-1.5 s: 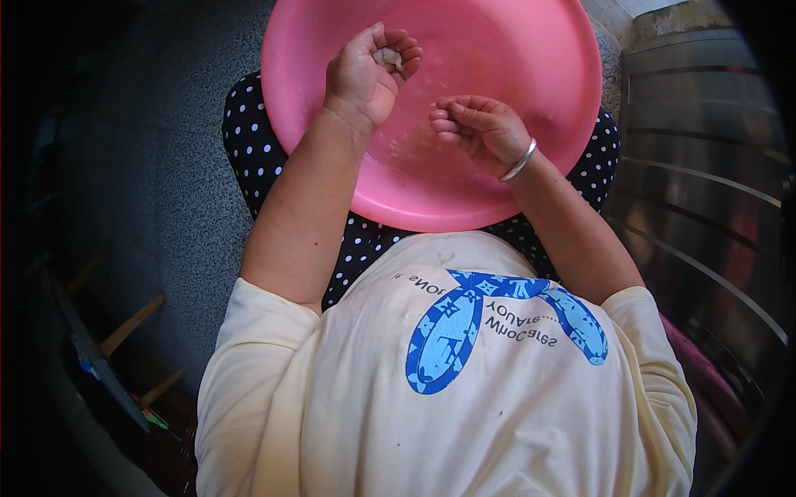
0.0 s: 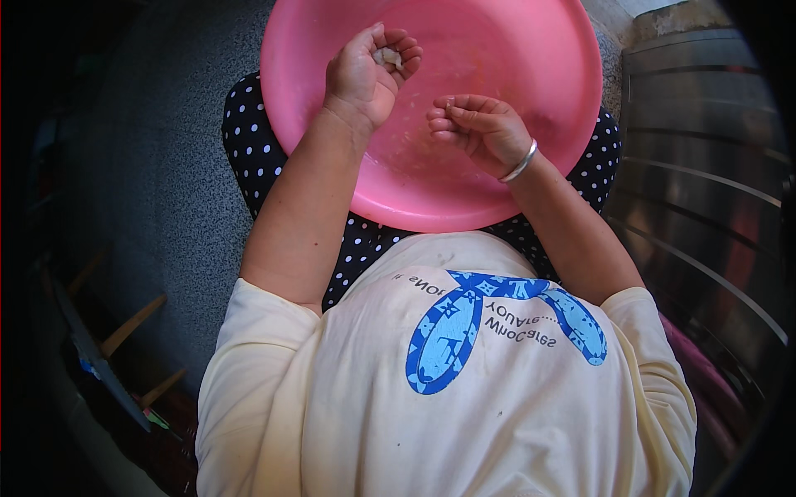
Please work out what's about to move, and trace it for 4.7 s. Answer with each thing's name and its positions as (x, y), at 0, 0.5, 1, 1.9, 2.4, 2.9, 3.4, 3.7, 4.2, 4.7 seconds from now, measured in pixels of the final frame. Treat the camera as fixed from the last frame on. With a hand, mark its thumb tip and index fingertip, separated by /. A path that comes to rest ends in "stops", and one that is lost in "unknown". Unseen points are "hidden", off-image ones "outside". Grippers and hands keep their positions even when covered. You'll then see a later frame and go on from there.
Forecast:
right hand: (457, 106)/(440, 105) (460, 103)/(448, 104) (466, 110)/(468, 109) (403, 161)/(404, 153) (459, 102)/(465, 101) (364, 147)/(359, 132) (469, 95)/(465, 89) (451, 147)/(448, 117) (418, 144)/(422, 143) (416, 127)/(409, 102)

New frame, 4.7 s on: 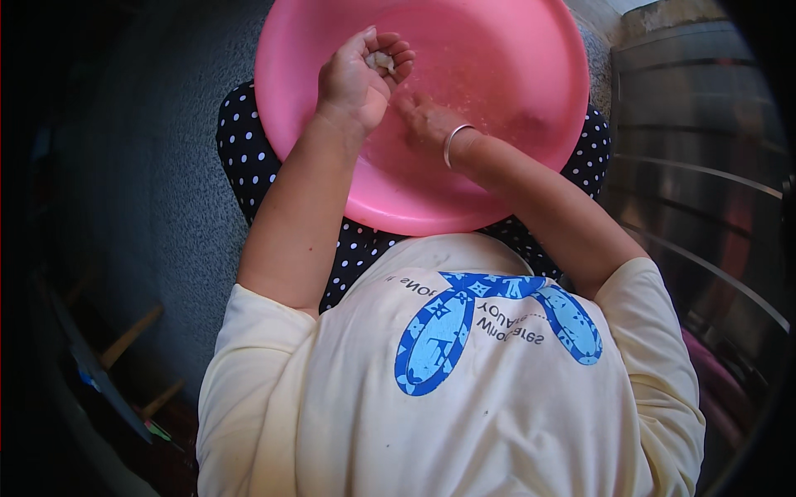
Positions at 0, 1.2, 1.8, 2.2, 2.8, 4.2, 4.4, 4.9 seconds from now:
handful of peeled garlic cloves: (381, 61) hidden (382, 65) (385, 63) (392, 69) outside (229, 6) hidden
right hand: (409, 133)/(402, 108) (442, 170)/(441, 165) (506, 72)/(432, 95) (442, 134)/(442, 130) (507, 66)/(476, 73) (495, 93)/(490, 77) (492, 86)/(491, 70) (496, 91)/(495, 76)

